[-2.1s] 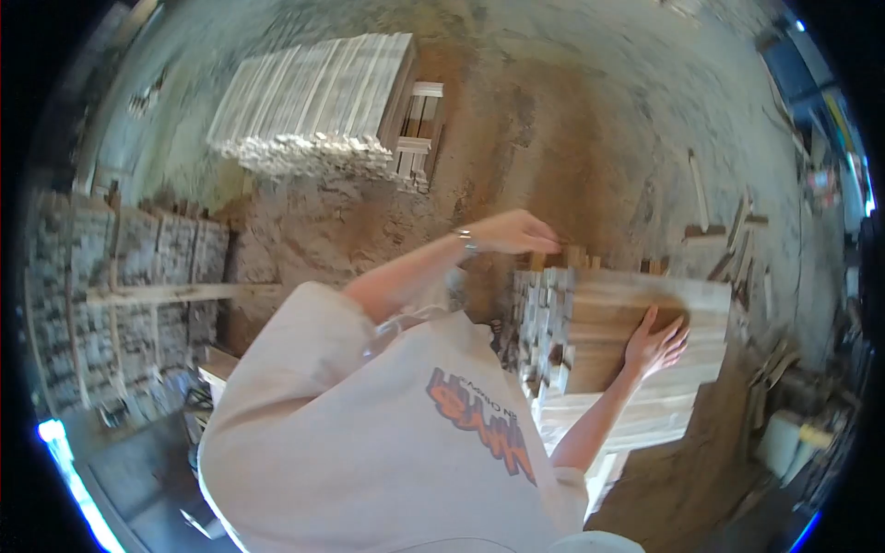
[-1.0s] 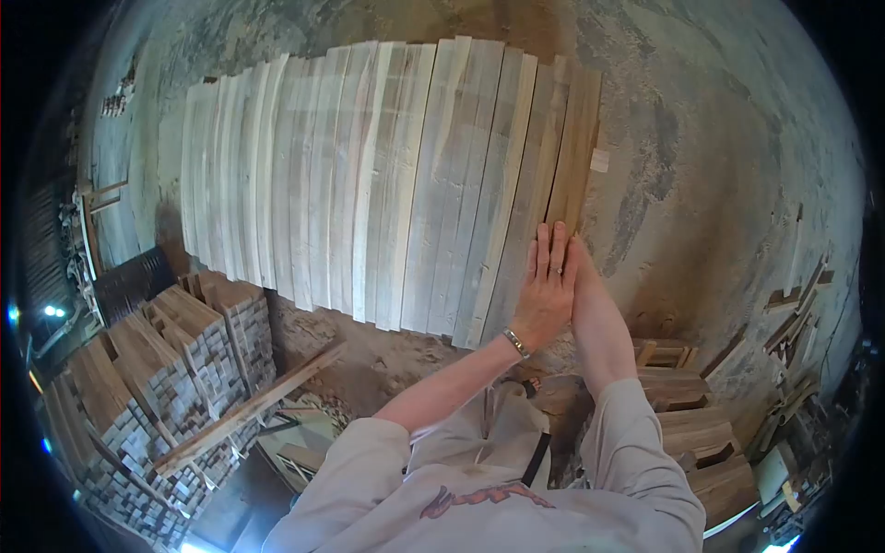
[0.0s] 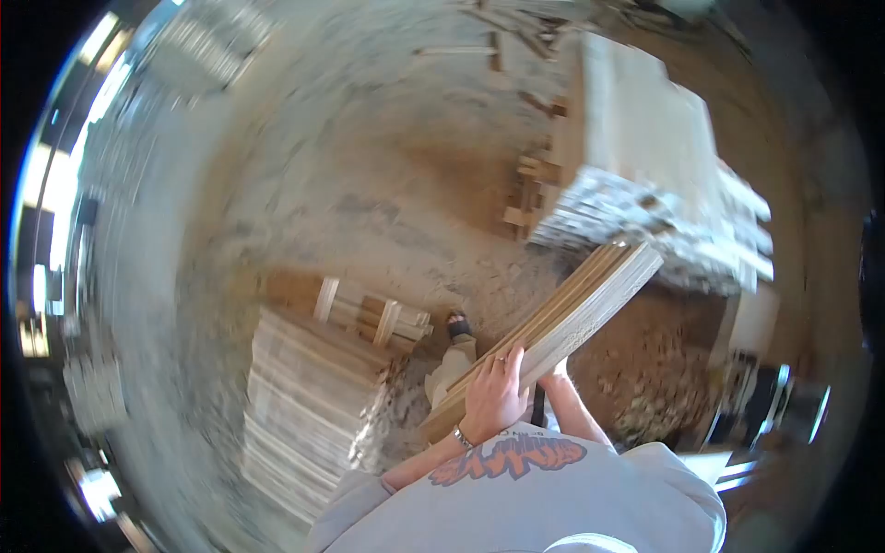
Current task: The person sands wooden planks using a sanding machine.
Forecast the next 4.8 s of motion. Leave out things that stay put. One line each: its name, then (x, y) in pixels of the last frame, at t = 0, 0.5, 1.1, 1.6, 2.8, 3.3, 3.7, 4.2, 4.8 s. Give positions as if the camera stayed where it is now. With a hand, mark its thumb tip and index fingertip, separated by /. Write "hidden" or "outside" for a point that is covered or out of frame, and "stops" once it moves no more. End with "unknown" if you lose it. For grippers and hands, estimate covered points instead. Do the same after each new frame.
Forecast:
bundle of wooden planks: (546, 336) (658, 447) (668, 532) (658, 512) (646, 501) stops
left hand: (522, 386)/(518, 342) (653, 460)/(693, 449) (680, 548)/outside (667, 526)/(677, 512) (675, 447)/(662, 447) (676, 456)/(673, 447) (673, 453)/(668, 444) (693, 455)/(688, 447) (684, 453)/(679, 448)
right hand: (563, 324)/(541, 317) (652, 457)/(654, 430) (645, 546)/(645, 526) (641, 540)/(632, 520) outside/(586, 552) outside outside outside outside

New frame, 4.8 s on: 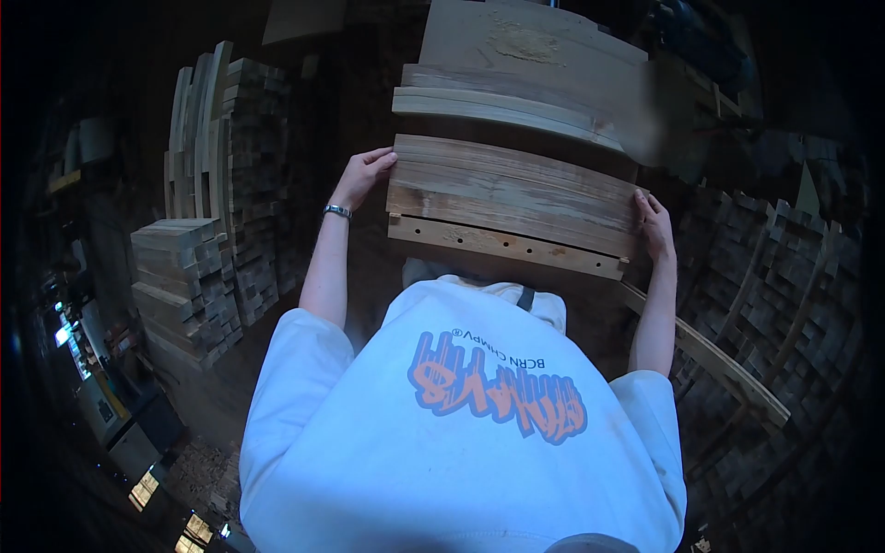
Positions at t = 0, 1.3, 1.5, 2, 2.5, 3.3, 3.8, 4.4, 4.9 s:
bundle of wooden planks: (517, 160) (524, 156) (524, 156) (525, 157) (527, 158) (524, 167) (526, 176) (542, 44) outside
wooden sliding machine table: (523, 135) (523, 135) (523, 135) (523, 135) (523, 135) (523, 135) (531, 144) (545, 19) outside
left hand: (392, 152)/(398, 148) (397, 100)/(401, 103) (396, 118)/(400, 119) (395, 127)/(400, 128) (403, 82)/(404, 89) (395, 120)/(403, 122) (463, 127)/(460, 106) (556, 8)/outside outside
right hand: (637, 193)/(631, 192) (638, 149)/(637, 154) (640, 171)/(639, 165) (641, 176)/(634, 167) (645, 136)/(641, 139) (636, 159)/(661, 157) (487, 214)/(519, 183) (515, 72)/(540, 48) outside

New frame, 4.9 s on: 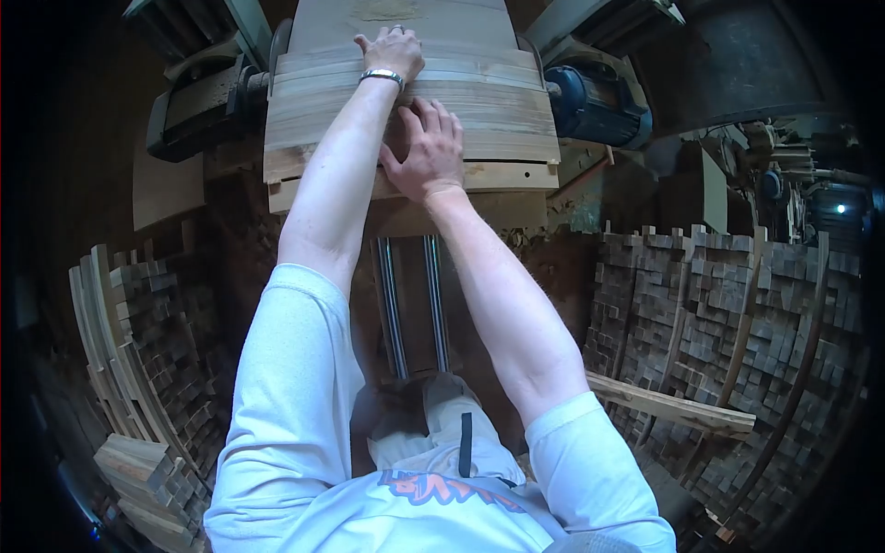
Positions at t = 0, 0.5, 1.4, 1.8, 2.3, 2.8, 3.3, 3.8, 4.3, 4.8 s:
bundle of wooden planks: (411, 104) (391, 64) (407, 134) (428, 333) (430, 363) (439, 387) (309, 512) (193, 549) (132, 506) (123, 482)
wooden sliding machine table: (409, 83) (394, 53) (402, 111) (420, 273) (417, 322) (417, 322) (417, 322) (417, 322) hidden hidden
left hand: (416, 43)/(405, 38) (408, 15)/(408, 6) (414, 78)/(408, 67) (446, 282)/(442, 248) (453, 372)/(446, 325) (432, 391)/(435, 308) outside/(284, 540) outside (126, 507)/(144, 527) (127, 491)/(129, 510)
right hand: (378, 146)/(407, 107) (381, 93)/(404, 59) (382, 190)/(412, 142) (410, 388)/(433, 354) (545, 300)/(563, 292) (455, 432)/(463, 394) (451, 432)/(429, 385) (202, 493)/(204, 468) (105, 457)/(114, 452) (112, 466)/(116, 452)

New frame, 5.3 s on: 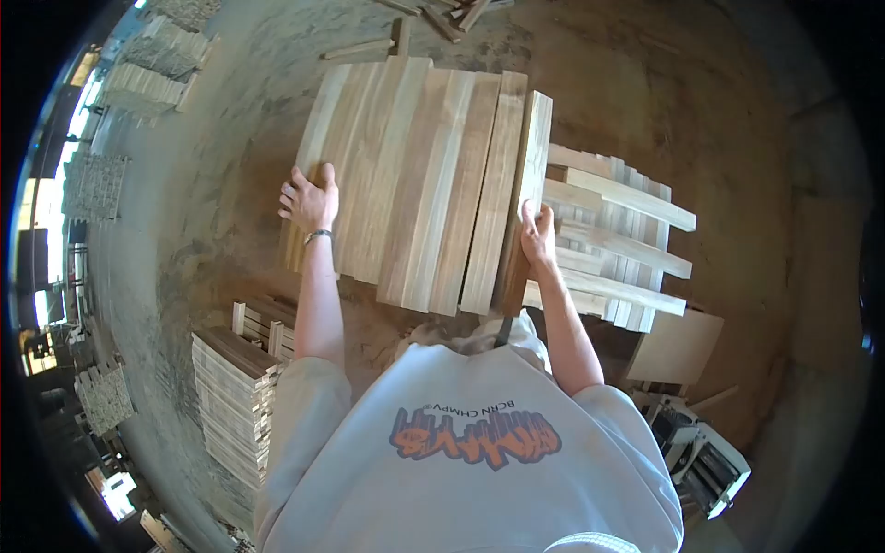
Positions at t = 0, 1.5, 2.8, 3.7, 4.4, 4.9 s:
bundle of wooden planks: (232, 354) (232, 354) (273, 371) (369, 479) outside (487, 538)
left hand: (329, 168)/(292, 169) (236, 377)/(230, 377) (293, 386)/(287, 388) (306, 488)/(312, 486) outside (499, 547)/(520, 542)
right hand: (514, 205)/(537, 204) (256, 317)/(262, 317) (280, 363)/(289, 368) (371, 469)/(391, 449) outside/(473, 536) (459, 551)/(456, 538)

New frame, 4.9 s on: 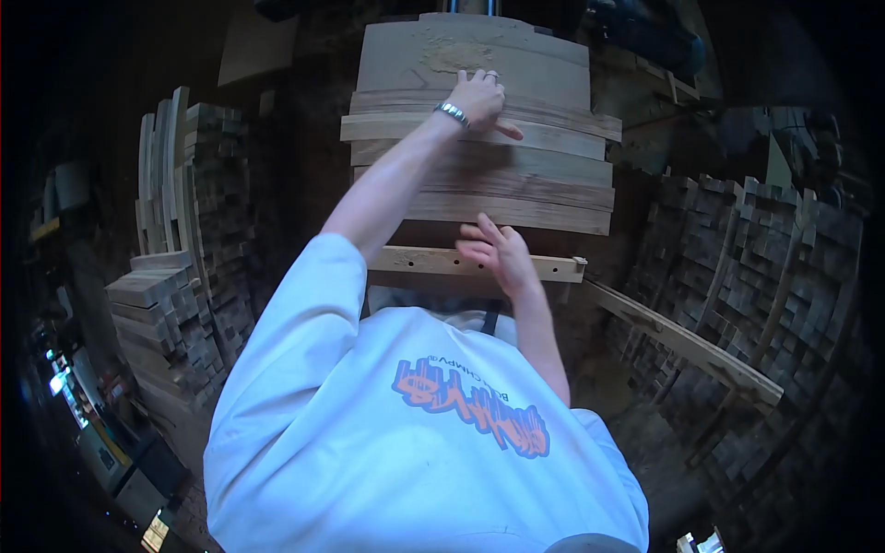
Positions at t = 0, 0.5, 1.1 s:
bundle of wooden planks: (481, 163) (463, 171) (452, 176)
left hand: (507, 131)/(488, 94) (337, 209)/(338, 202) (339, 239)/(341, 224)
right hand: (483, 222)/(483, 224) (589, 228)/(591, 223) (596, 237)/(583, 235)

